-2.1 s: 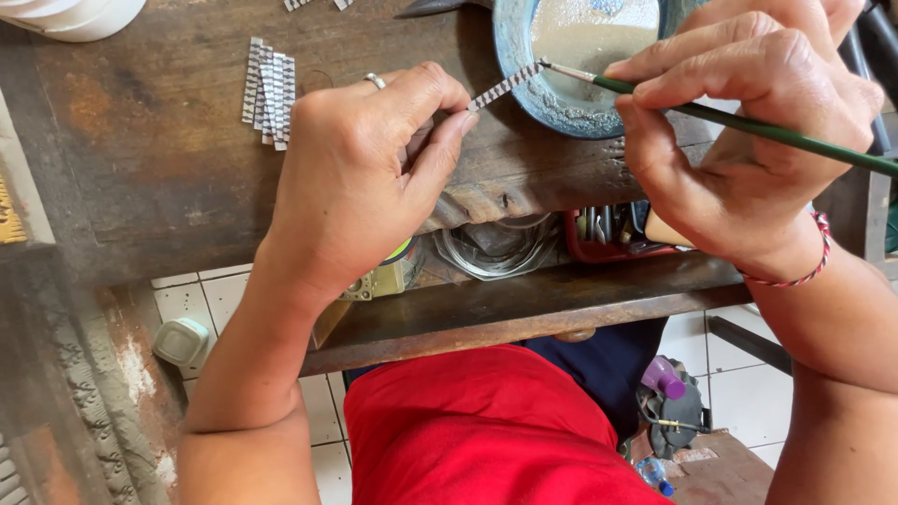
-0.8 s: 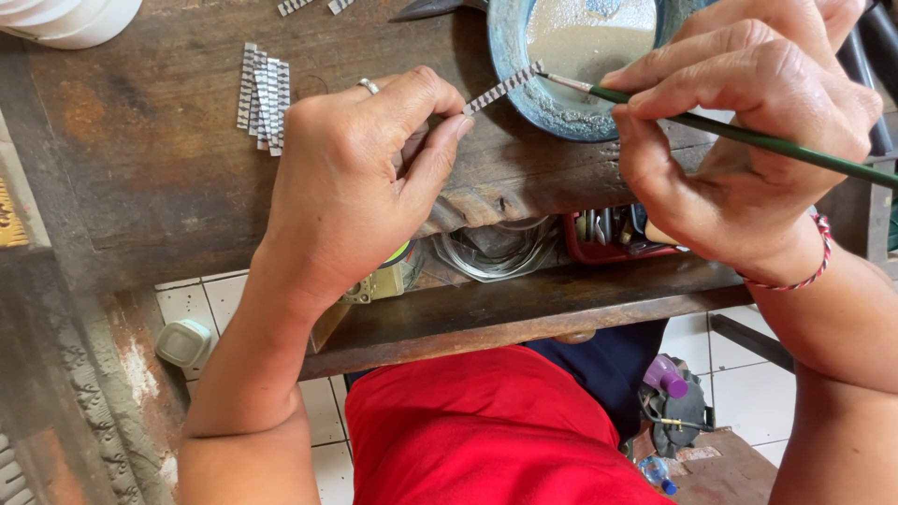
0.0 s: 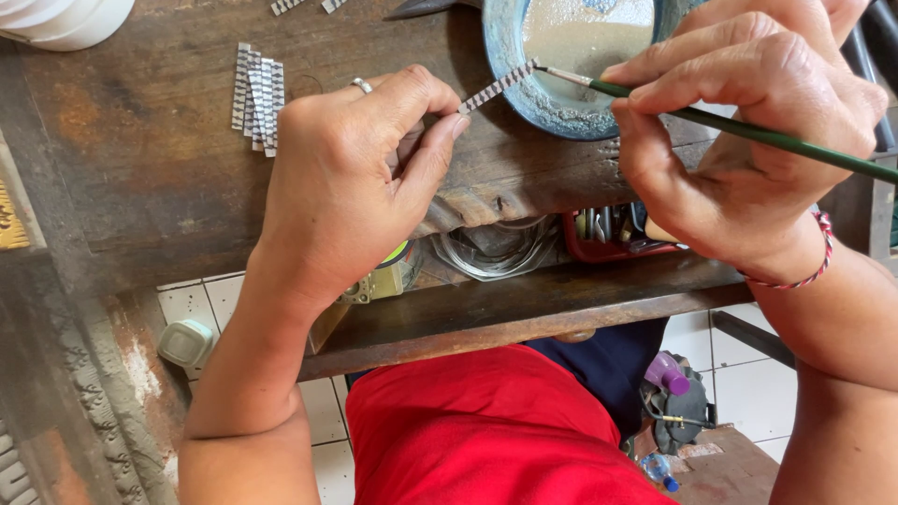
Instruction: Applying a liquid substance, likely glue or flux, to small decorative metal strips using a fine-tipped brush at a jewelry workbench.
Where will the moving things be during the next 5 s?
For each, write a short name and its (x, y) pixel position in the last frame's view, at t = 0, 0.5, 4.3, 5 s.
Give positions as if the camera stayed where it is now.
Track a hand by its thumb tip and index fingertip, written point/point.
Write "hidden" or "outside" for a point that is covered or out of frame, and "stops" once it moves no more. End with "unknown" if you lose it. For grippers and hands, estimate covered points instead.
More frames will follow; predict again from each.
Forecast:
green-handled fine brush: (716, 119) (716, 122) hidden outside
ridged silver metal strip: (497, 87) (498, 87) (510, 53) (537, 67)
left hand: (453, 115)/(443, 129) (453, 115)/(443, 130) (459, 85)/(464, 76) (491, 92)/(488, 96)

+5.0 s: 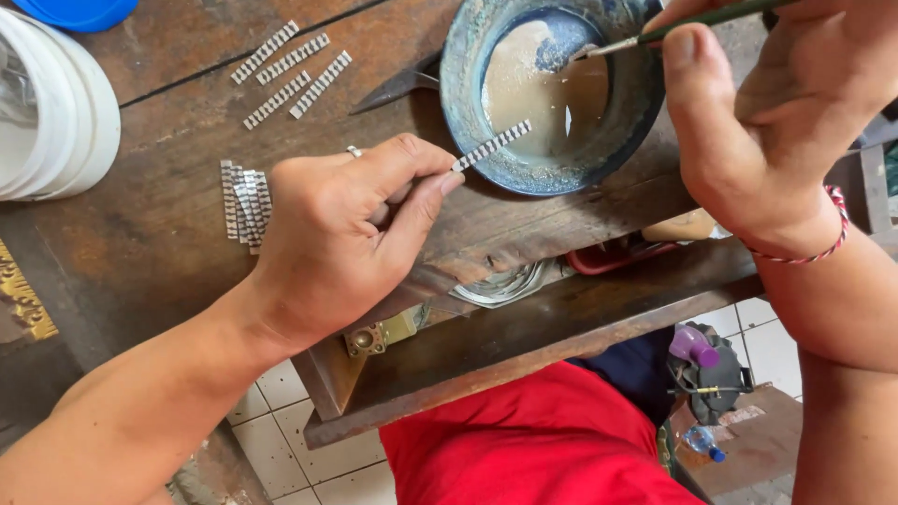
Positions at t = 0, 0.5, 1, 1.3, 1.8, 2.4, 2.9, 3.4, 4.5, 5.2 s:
green-handled fine brush: (709, 18) (682, 27) (657, 35) (670, 35) (672, 23) (707, 157) (718, 158) (711, 139) (700, 144) (698, 145)
left hand: (454, 174)/(452, 179) (451, 170)/(444, 183) (450, 172)/(440, 190) (449, 171)/(443, 187) (451, 170)/(441, 188) (445, 175)/(435, 193) (445, 173)/(433, 200) stops

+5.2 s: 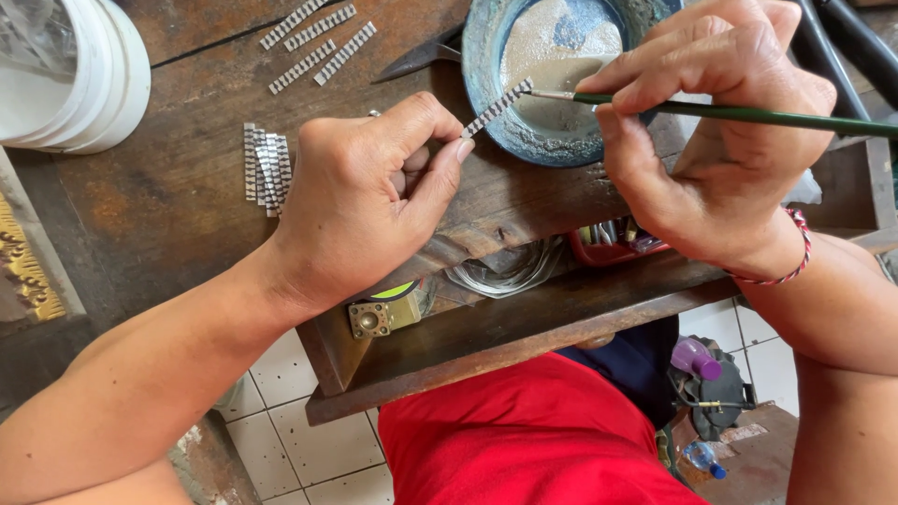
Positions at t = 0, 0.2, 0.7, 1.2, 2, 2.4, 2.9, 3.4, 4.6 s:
green-handled fine brush: (709, 111) (707, 112) (707, 113) (705, 115) (704, 117) (704, 117) (706, 113) hidden (693, 0)
ridged silver metal strip: (498, 107) (498, 107) (499, 107) (498, 107) (499, 107) (499, 107) (498, 106) (500, 99) (496, 127)
left hand: (462, 140)/(447, 165) (459, 139)/(448, 166) (462, 140)/(448, 168) (462, 141)/(447, 165) (463, 140)/(449, 168) (462, 141)/(450, 168) (461, 141)/(449, 168) (465, 135)/(455, 155) (463, 162)/(460, 178)

